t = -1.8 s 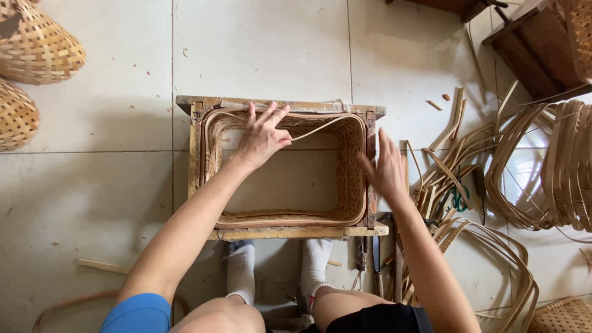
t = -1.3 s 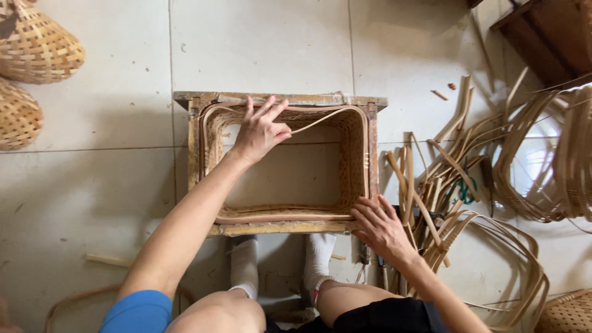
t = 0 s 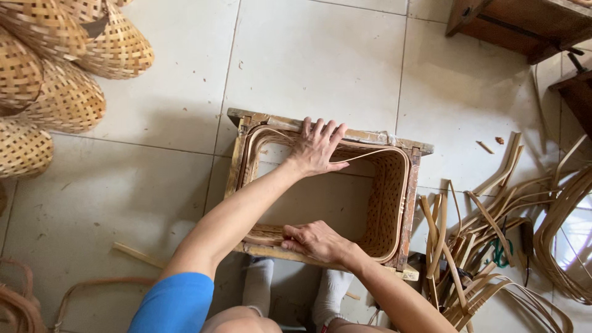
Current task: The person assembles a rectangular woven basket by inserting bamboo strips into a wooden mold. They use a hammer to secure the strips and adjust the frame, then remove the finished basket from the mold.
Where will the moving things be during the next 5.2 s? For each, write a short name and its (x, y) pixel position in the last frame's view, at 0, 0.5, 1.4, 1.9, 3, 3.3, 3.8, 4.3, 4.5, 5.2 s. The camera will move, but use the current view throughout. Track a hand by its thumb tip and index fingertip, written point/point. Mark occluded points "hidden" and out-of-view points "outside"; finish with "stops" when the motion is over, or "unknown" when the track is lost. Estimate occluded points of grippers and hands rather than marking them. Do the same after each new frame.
left hand: (345, 168)/(342, 125) (349, 159)/(341, 124) (346, 166)/(353, 129) (324, 233)/(322, 228) (327, 267)/(321, 234) (328, 265)/(323, 234) (328, 257)/(322, 237) (323, 268)/(323, 238) (323, 270)/(323, 230) (244, 207)/(237, 191)
right hand: (282, 244)/(293, 239) (285, 237)/(291, 231) (310, 236)/(309, 228) (382, 252)/(380, 250) (251, 174)/(255, 172) (246, 174)/(253, 176) (247, 171)/(254, 173) (246, 170)/(254, 176) (304, 186)/(302, 179) (396, 282)/(410, 282)

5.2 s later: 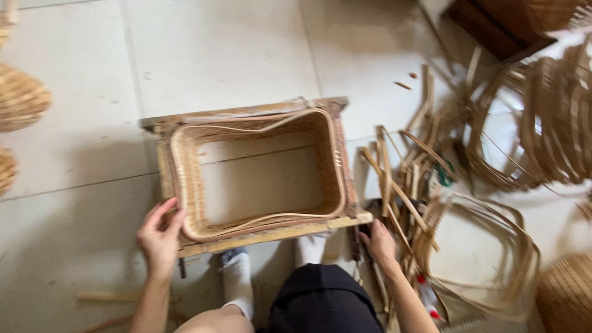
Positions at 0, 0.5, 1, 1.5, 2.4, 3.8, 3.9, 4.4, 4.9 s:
bamboo rim hoop: (258, 173) (258, 173) (257, 177) (251, 177) (247, 178) (240, 175) (239, 174) (237, 170) (238, 177)
wooden-handled knife: (374, 261) (274, 165) (136, 128) (140, 131) (126, 138) (100, 107) (100, 108) (141, 133) (133, 146)
left hand: (184, 211)/(173, 198) (181, 212)/(166, 202) (176, 212)/(168, 201) (176, 211)/(167, 207) (176, 210)/(163, 202) (175, 210)/(144, 198) (174, 210)/(147, 201) (173, 210)/(164, 213) (175, 210)/(135, 202)
right hand: (361, 233)/(373, 229) (266, 168)/(252, 158) (174, 175)/(167, 175) (178, 176)/(168, 179) (174, 183)/(177, 181) (169, 177)/(172, 157) (170, 175)/(172, 155) (183, 189)/(175, 186) (178, 193)/(180, 184)

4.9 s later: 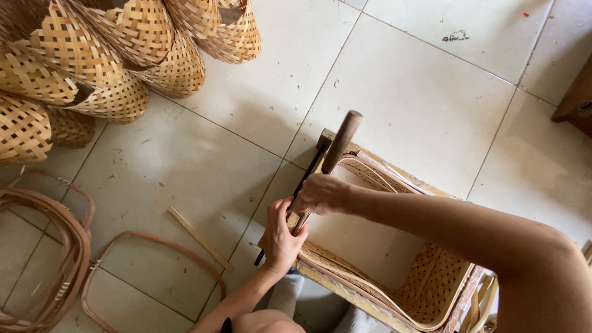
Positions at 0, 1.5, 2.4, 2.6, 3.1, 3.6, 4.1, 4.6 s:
rectangular wooden mold: (379, 245) (379, 245) (379, 245) (379, 245) (379, 245) (379, 245) (379, 245) (390, 207)
rectangular woven basket: (381, 247) (381, 247) (381, 247) (381, 247) (381, 247) (381, 247) (381, 247) (389, 209)
bamboo rim hoop: (381, 243) (390, 244) (393, 242) (401, 239) (393, 241) (400, 243) (391, 243) (393, 206)
wooden-handled knife: (328, 165) outside stops
left hand: (305, 223)/(288, 199) (308, 211)/(321, 213) (314, 209)/(314, 205) (325, 277)/(352, 256) (369, 313)/(393, 287) (388, 325)/(399, 291) (395, 306)/(394, 296) (356, 264)/(392, 271)
right hand: (310, 206)/(317, 200) outside (373, 288)/(369, 279) (405, 291)/(402, 277) outside/(466, 330) outside/(434, 317) (438, 327)/(439, 317) outside

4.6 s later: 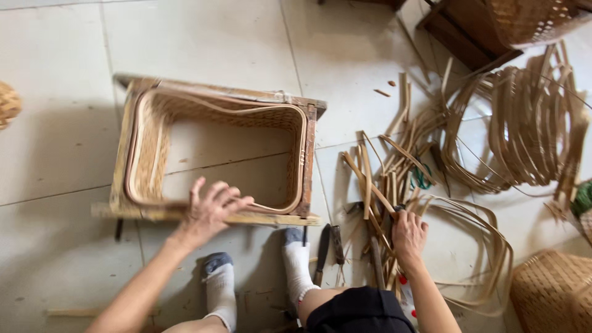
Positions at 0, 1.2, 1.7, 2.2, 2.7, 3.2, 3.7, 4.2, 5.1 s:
rectangular wooden mold: (217, 150) (211, 176) (197, 172) (197, 172) (197, 172) (197, 172) (197, 172) (197, 172) (215, 172)
rectangular woven basket: (217, 152) (211, 175) (200, 172) (200, 172) (200, 172) (200, 172) (200, 172) (200, 172) (215, 173)
bamboo rim hoop: (217, 148) (213, 172) (221, 172) (217, 165) (211, 162) (212, 165) (215, 161) (216, 162) (211, 171)
wooden-handled knife: (320, 264) (320, 264) (355, 259) (331, 273) (277, 254) (275, 257) (276, 252) (297, 261) (338, 253)
left hand: (232, 215)/(252, 197) (287, 202)/(285, 196) (295, 202)/(291, 196) (303, 182)/(287, 182) (299, 183)/(282, 181) (299, 183)/(285, 179) (300, 182)/(285, 179) (298, 182)/(293, 171) (285, 247)/(287, 202)
right hand: (395, 222)/(400, 215) (326, 252)/(336, 243) (354, 262)/(359, 250) (330, 241)/(329, 238) (286, 215)/(293, 215) (284, 213)/(289, 212) (286, 208)/(289, 209) (287, 215)/(288, 216) (368, 235)/(373, 230)

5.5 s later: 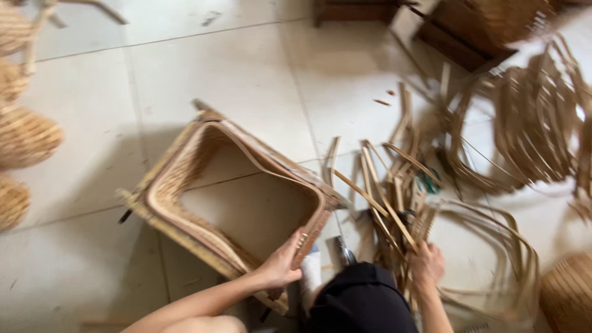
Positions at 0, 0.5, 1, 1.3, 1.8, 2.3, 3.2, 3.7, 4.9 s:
flat bamboo strip: (390, 211) (409, 192) (261, 152) (241, 166) (241, 164) (251, 168) (263, 176) (261, 174) (255, 172)
left hand: (299, 270)/(298, 226) (246, 194)/(241, 176) (177, 152)/(174, 148) (177, 155)/(173, 149) (179, 156)/(174, 150) (180, 156)/(172, 149) (177, 153)/(173, 148) (176, 150)/(172, 147) (230, 160)/(227, 157)
right hand: (411, 249)/(418, 243) (449, 194)/(449, 200) (182, 84)/(192, 101) (180, 98)/(190, 112) (184, 99)/(197, 116) (194, 126)/(201, 123) (213, 141)/(217, 138) (216, 148)/(216, 144) (364, 183)/(369, 183)

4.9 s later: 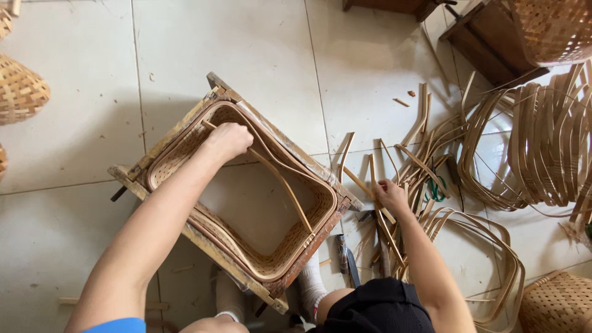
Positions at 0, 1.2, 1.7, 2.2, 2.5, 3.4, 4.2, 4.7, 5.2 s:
rectangular wooden mold: (242, 191) (242, 191) (242, 191) (242, 191) (242, 191) (242, 191) (224, 150) (250, 188) (253, 191)
rectangular woven basket: (243, 191) (243, 191) (243, 191) (243, 191) (243, 191) (243, 191) (224, 150) (251, 186) (253, 188)
bamboo rim hoop: (243, 189) (243, 189) (243, 189) (243, 189) (243, 189) (243, 189) (224, 147) (251, 183) (253, 185)
flat bamboo strip: (271, 168) (251, 173) stops
flat bamboo strip: (367, 190) (259, 182) (264, 176) (260, 179) (261, 181) (247, 179) (255, 169) stops
hammer: (385, 252) (385, 252) (385, 252) (385, 252) (385, 252) (385, 252) (385, 252) (378, 261) (395, 264)
left hand: (243, 149)/(240, 146) (167, 145)/(164, 138) (170, 146)/(167, 140) (170, 143)/(164, 133) (170, 143)/(160, 128) (171, 140)/(168, 139) (181, 215)/(188, 184) (270, 256)/(266, 222) (279, 254)/(281, 221)
right hand: (376, 187)/(380, 187) (218, 118)/(224, 130) (218, 126)/(223, 132) (221, 149)/(215, 149) (218, 152)/(214, 152) (225, 167)/(212, 147) (305, 213)/(299, 208) (375, 242)/(390, 235) (388, 243)/(391, 242)

